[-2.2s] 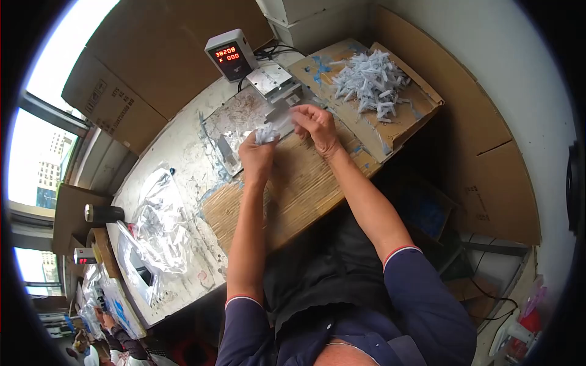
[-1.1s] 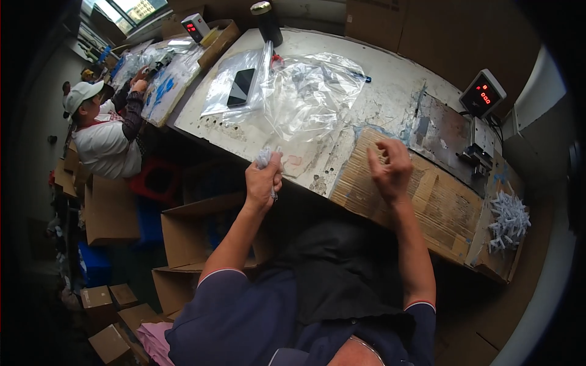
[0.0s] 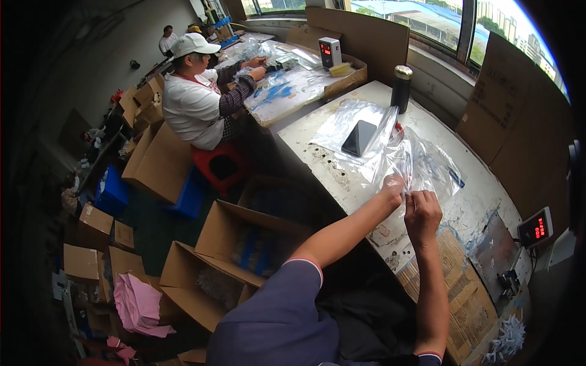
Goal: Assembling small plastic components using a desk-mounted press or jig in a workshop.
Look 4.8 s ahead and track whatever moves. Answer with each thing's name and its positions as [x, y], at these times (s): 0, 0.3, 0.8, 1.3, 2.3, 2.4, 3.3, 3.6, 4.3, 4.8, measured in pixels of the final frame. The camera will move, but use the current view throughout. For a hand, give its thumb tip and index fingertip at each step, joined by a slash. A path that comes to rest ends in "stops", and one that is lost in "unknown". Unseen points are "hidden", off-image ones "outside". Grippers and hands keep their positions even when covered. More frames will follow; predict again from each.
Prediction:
left hand: [404, 168]/[405, 172] [412, 155]/[403, 144] [389, 210]/[391, 202] [433, 244]/[437, 242] [501, 326]/[513, 318] [500, 326]/[511, 319] [483, 322]/[494, 314] [486, 330]/[492, 327] [484, 327]/[488, 324] [492, 318]/[495, 313]
right hand: [410, 195]/[413, 196] [405, 193]/[412, 190] [492, 275]/[493, 272] [490, 303]/[489, 302] [489, 333]/[489, 333] [489, 333]/[490, 333] [488, 340]/[494, 338] [489, 339]/[494, 334] [489, 341]/[490, 336] [493, 338]/[496, 336]

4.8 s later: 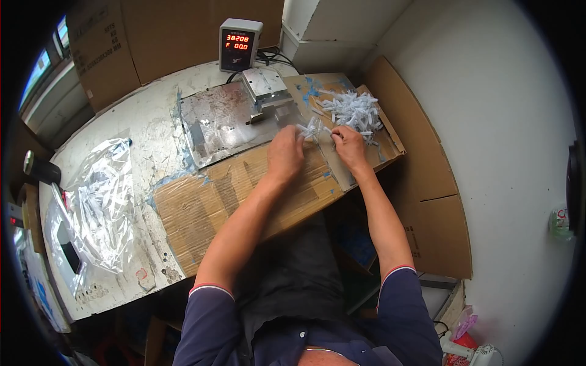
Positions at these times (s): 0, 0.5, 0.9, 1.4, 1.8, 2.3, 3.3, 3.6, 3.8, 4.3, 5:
small white plastic tube: hidden hidden hidden [318, 141] [277, 123] [275, 117] hidden hidden hidden [261, 100] hidden
left hand: [301, 138]/[297, 134] [309, 140]/[304, 126] [307, 144]/[310, 139] [290, 127]/[287, 126] [232, 110]/[230, 112] [237, 111]/[234, 112] [262, 119]/[257, 113] [262, 119]/[257, 114] [259, 116]/[256, 113] [254, 111]/[254, 105] [259, 114]/[251, 94]
right hand: [332, 135]/[332, 132] [329, 133]/[329, 132] [324, 146]/[325, 147] [320, 143]/[322, 142] [283, 129]/[287, 126] [280, 122]/[285, 123] [319, 139]/[321, 137] [318, 142]/[318, 140] [315, 137]/[315, 134] [310, 139]/[316, 140] [324, 132]/[324, 134]

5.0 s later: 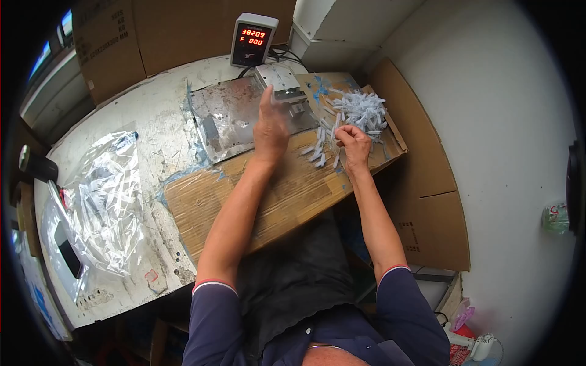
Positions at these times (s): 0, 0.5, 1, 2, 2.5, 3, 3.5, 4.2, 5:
small white plastic tube: [337, 122] [310, 123] [288, 113] hidden hidden [271, 104] [242, 98] [242, 102] hidden
small white plastic tube: hidden hidden hidden hidden hidden [320, 123] [292, 119] [288, 113] [277, 108]
left hand: [275, 110]/[269, 90] [283, 117]/[277, 102] [247, 95]/[245, 97] [276, 116]/[268, 109] [275, 113]/[271, 107] [268, 107]/[267, 101] [252, 95]/[255, 93] [249, 97]/[250, 99] [277, 114]/[269, 108]
right hand: [336, 130]/[336, 132] [315, 132]/[316, 136] [293, 122]/[293, 125] [319, 126]/[321, 128] [314, 137]/[318, 137] [319, 127]/[321, 129] [294, 127]/[298, 126] [286, 117]/[297, 119] [315, 138]/[317, 135]

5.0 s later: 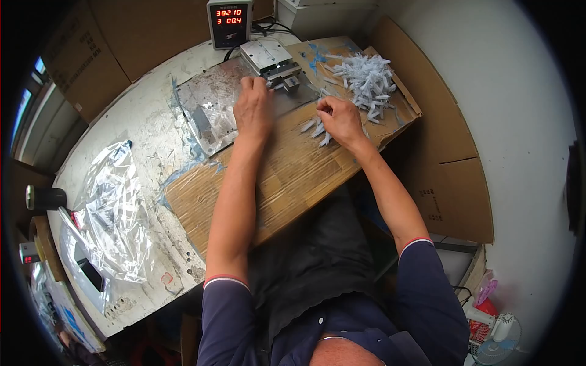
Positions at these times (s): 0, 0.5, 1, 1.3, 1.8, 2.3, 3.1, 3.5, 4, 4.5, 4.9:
small white plastic tube: [271, 84] [258, 77] [244, 70] [224, 76] [230, 84] hidden hidden hidden hidden hidden hidden
small white plastic tube: hidden [304, 106] [288, 94] [282, 91] [284, 89] [270, 86] hidden hidden hidden [246, 64] [244, 68]
left hand: [272, 91]/[262, 86] [271, 91]/[264, 84] [243, 78]/[246, 74] [236, 75]/[241, 73] [244, 76]/[243, 85] [275, 95]/[260, 87] [263, 92]/[265, 89] [268, 85]/[266, 79] [258, 83]/[250, 72] [252, 63]/[251, 58] [251, 58]/[258, 63]
right hand: [318, 111]/[320, 107] [317, 109]/[320, 109] [296, 102]/[298, 104] [291, 99]/[294, 102] [289, 96]/[292, 99] [308, 89]/[311, 93] [327, 99]/[324, 93] [331, 93]/[327, 88] [330, 92]/[327, 88] [331, 91]/[328, 88] [340, 92]/[337, 88]

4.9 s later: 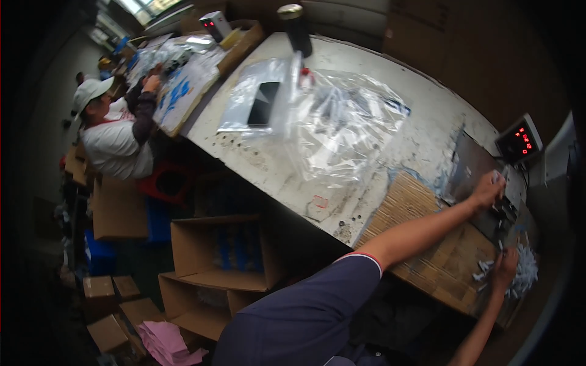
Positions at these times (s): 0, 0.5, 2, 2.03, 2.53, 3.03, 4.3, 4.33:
small white plastic tube: [495, 177] [484, 161] hidden hidden hidden hidden hidden hidden
small white plastic tube: [501, 246] [489, 226] [489, 212] [488, 211] [489, 203] [490, 195] [478, 160] [478, 160]
small white plastic tube: hidden hidden [475, 247] [475, 247] [477, 246] [480, 242] [494, 216] [494, 216]
left hand: [504, 178]/[503, 185] [486, 171]/[486, 156] [491, 212]/[491, 199] [490, 212]/[491, 199] [485, 205]/[492, 201] [489, 192]/[496, 188] [489, 174]/[486, 167] [488, 173]/[486, 167]
right hand: [504, 255]/[505, 252] [489, 237]/[490, 237] [492, 236]/[492, 239] [490, 239]/[491, 242] [478, 251]/[481, 252] [481, 244]/[484, 252] [492, 223]/[495, 226] [493, 221]/[496, 224]

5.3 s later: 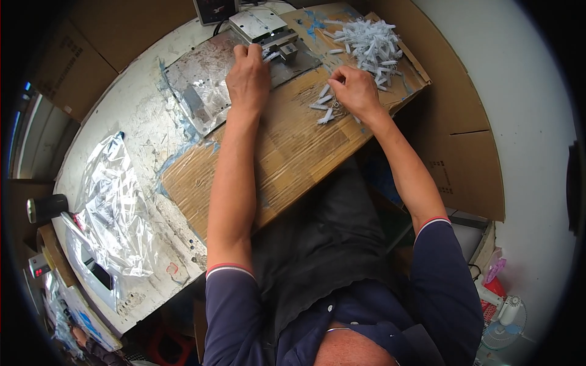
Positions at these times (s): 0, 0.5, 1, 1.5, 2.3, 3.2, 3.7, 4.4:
small white plastic tube: [272, 57] [274, 61] [271, 61] [271, 65] [267, 61] [247, 64] [225, 59] [297, 65]
small white plastic tube: hidden hidden hidden hidden hidden [313, 77] [314, 66] [326, 51]
left hand: [269, 62]/[258, 52] [260, 61]/[262, 55] [256, 61]/[259, 53] [256, 64]/[261, 57] [260, 62]/[257, 55] [254, 62]/[245, 61] [241, 50]/[241, 52] [285, 64]/[288, 64]
right hand: [333, 81]/[335, 77] [331, 84]/[332, 83] [327, 86]/[330, 81] [324, 84]/[318, 80] [324, 80]/[319, 77] [328, 76]/[323, 73] [327, 68]/[327, 66] [341, 43]/[336, 46]

